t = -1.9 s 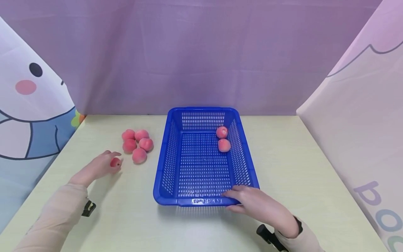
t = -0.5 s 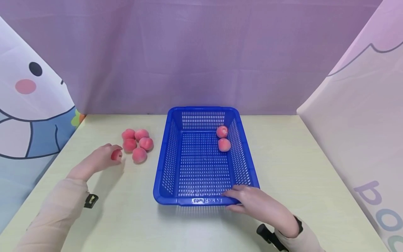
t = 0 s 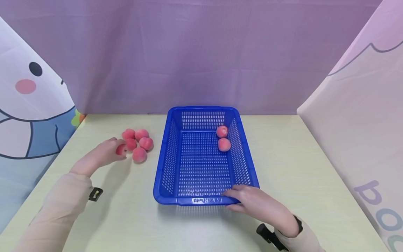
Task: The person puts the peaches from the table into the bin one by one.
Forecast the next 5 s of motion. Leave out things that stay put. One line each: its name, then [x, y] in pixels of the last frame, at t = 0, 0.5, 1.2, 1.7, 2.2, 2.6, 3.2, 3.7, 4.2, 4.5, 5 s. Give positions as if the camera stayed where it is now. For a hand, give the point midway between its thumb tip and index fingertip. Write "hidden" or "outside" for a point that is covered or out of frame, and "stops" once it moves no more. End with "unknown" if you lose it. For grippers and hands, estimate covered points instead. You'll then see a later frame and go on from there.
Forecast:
pink peach: [121, 149] [130, 143] [149, 133] [166, 129] [183, 128] [195, 130] [212, 136] [224, 143] [228, 149] [230, 152] [230, 155]
left hand: [125, 153] [131, 147] [152, 133] [169, 129] [185, 130] [198, 132] [215, 136] [226, 144] [229, 150] [229, 155] [230, 157]

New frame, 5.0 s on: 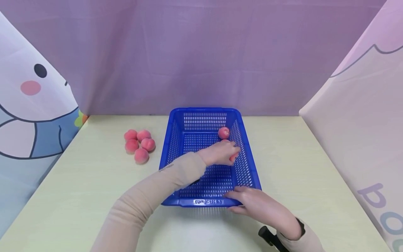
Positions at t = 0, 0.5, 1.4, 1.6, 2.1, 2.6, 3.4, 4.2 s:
left hand: [232, 159] [230, 162] [231, 165] [230, 166] [230, 165] [232, 163] [228, 158] [219, 146]

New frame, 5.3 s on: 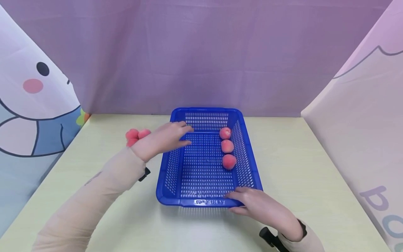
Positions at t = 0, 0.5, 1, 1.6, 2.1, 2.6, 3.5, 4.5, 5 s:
left hand: [191, 138] [176, 137] [163, 139] [150, 146] [147, 150] [145, 155] [145, 147] [144, 149] [144, 153]

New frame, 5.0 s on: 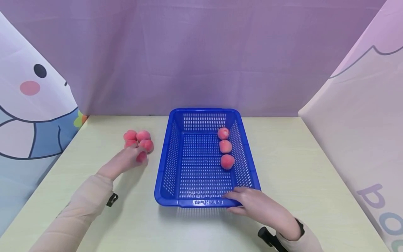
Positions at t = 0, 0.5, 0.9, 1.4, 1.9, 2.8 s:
pink peach: [140, 156] [139, 152] [141, 147] [148, 141] [157, 137] hidden
left hand: [142, 154] [141, 153] [143, 149] [150, 143] [158, 137] unknown

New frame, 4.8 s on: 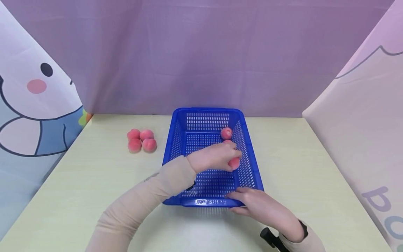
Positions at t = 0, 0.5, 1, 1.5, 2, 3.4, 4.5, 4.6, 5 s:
pink peach: [233, 162] [235, 170] [236, 178] [236, 182] [234, 184] stops
left hand: [235, 164] [239, 173] [238, 183] [236, 189] [235, 191] [237, 185] [219, 155] [215, 154] [202, 146]

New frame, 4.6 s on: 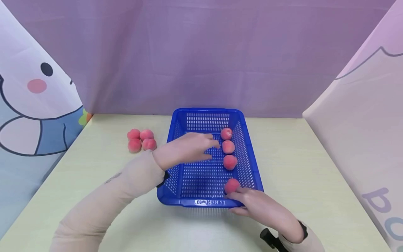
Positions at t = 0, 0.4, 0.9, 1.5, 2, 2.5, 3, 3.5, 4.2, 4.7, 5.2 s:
left hand: [215, 155] [202, 147] [183, 137] [163, 130] [145, 132] [138, 135] [137, 139] [138, 140] [138, 143] stops

